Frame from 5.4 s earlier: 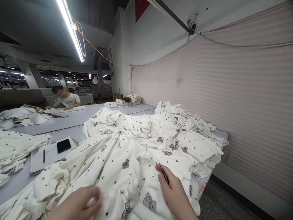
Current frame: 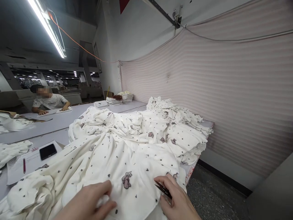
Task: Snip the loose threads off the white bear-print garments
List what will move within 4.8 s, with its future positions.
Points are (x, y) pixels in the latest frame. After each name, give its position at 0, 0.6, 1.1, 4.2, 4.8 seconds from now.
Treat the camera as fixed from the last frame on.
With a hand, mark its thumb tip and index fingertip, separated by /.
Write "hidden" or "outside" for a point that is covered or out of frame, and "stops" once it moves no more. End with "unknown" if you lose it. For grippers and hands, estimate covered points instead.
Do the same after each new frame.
black thread snips: (164, 189) (165, 199) (157, 181) (128, 187) (143, 199)
white bear-print garment: (133, 180) (133, 177) (128, 176) (94, 188) (108, 184)
left hand: (114, 198)/(107, 204) (137, 194)/(141, 197) (137, 196)/(141, 191) outside/(60, 209) (111, 200)/(113, 201)
right hand: (164, 195)/(154, 182) (157, 199)/(153, 189) (153, 181)/(150, 184) (126, 190)/(125, 189) (137, 199)/(132, 192)

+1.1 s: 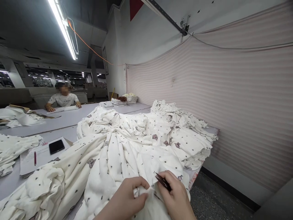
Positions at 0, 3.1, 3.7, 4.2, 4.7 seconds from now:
black thread snips: (163, 182) (135, 185) (150, 197) (147, 198) (145, 200)
white bear-print garment: (135, 174) (103, 183) (117, 180) stops
left hand: (144, 194)/(147, 190) (55, 217)/(72, 199) (119, 195)/(122, 196) (116, 203)/(126, 193) (128, 193)/(129, 194)
right hand: (160, 181)/(156, 183) (133, 187)/(132, 186) (144, 197)/(140, 190) unknown

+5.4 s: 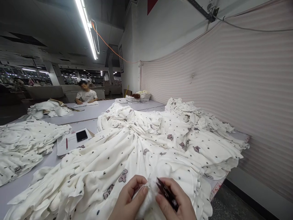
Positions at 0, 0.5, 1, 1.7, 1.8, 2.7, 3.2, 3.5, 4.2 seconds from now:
black thread snips: (167, 194) (164, 199) (182, 185) (205, 179) (197, 178) (188, 185) (176, 195) (188, 182) (161, 193)
white bear-print garment: (140, 176) (141, 177) (141, 178) (145, 173) (151, 176) (147, 175) (148, 179) (152, 183) (140, 176)
left hand: (148, 186)/(147, 186) (152, 192)/(152, 193) (154, 203)/(152, 196) (121, 139)/(124, 138) (139, 142)/(139, 141) (132, 166)/(128, 173) (147, 210)/(152, 189) (143, 201)/(150, 201) (146, 185)/(148, 190)
right hand: (158, 192)/(156, 182) (156, 196)/(151, 193) (170, 182)/(168, 186) (195, 176)/(195, 170) (193, 174)/(191, 173) (186, 183)/(184, 169) (174, 196)/(168, 192) (180, 175)/(179, 182) (152, 186)/(148, 186)

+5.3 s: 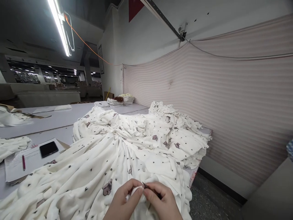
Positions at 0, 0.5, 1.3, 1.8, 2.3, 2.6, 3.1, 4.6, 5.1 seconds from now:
black thread snips: (152, 191) (172, 181) (176, 186) (162, 191) (156, 204) (155, 196) (142, 190) (159, 187) (156, 193)
white bear-print garment: (135, 177) (116, 191) (142, 177) (136, 177) (134, 180) (135, 179) (124, 178) (111, 185) (95, 194)
left hand: (142, 186)/(142, 187) (81, 149)/(78, 158) (131, 193)/(133, 198) (137, 195)/(141, 197) (132, 196)/(135, 201) (134, 194)/(133, 198) (129, 189)/(130, 185) unknown
right hand: (145, 187)/(142, 189) (169, 178)/(171, 173) (169, 181)/(168, 171) (155, 187)/(152, 189) (150, 199)/(147, 208) (147, 195)/(148, 185) (135, 186)/(134, 190) (151, 181)/(153, 179) (157, 192)/(156, 182)

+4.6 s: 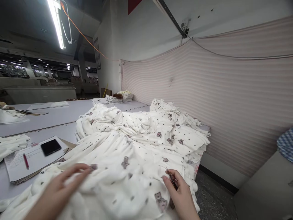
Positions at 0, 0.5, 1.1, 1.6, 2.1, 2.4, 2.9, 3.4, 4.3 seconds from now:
black thread snips: (173, 180) (168, 186) (185, 196) (186, 182) (181, 209) (171, 211) (168, 190) (163, 194) (158, 187)
white bear-print garment: (126, 180) (109, 190) (144, 182) (155, 173) (146, 188) (141, 189) (140, 185) (139, 186) (135, 181)
right hand: (164, 175)/(165, 173) (169, 185)/(166, 176) (180, 194)/(176, 182) (182, 178)/(180, 170) (175, 212)/(166, 193) (164, 207)/(160, 211) (161, 188)/(162, 188) (161, 194)/(158, 184) (154, 183)/(148, 176)

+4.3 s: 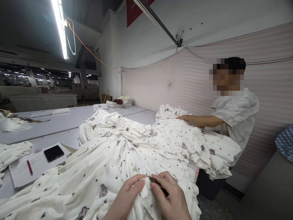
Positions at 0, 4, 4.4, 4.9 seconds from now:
black thread snips: (159, 185) (175, 203) (172, 193) (169, 193)
white bear-print garment: (137, 180) (154, 182) (150, 178) (148, 175)
left hand: (145, 178)/(149, 175) (152, 178)/(151, 171) (152, 193)/(152, 174) (149, 177)/(143, 185)
right hand: (155, 182)/(150, 176) (168, 195)/(167, 187) (164, 187)/(159, 186) (162, 189)/(160, 192)

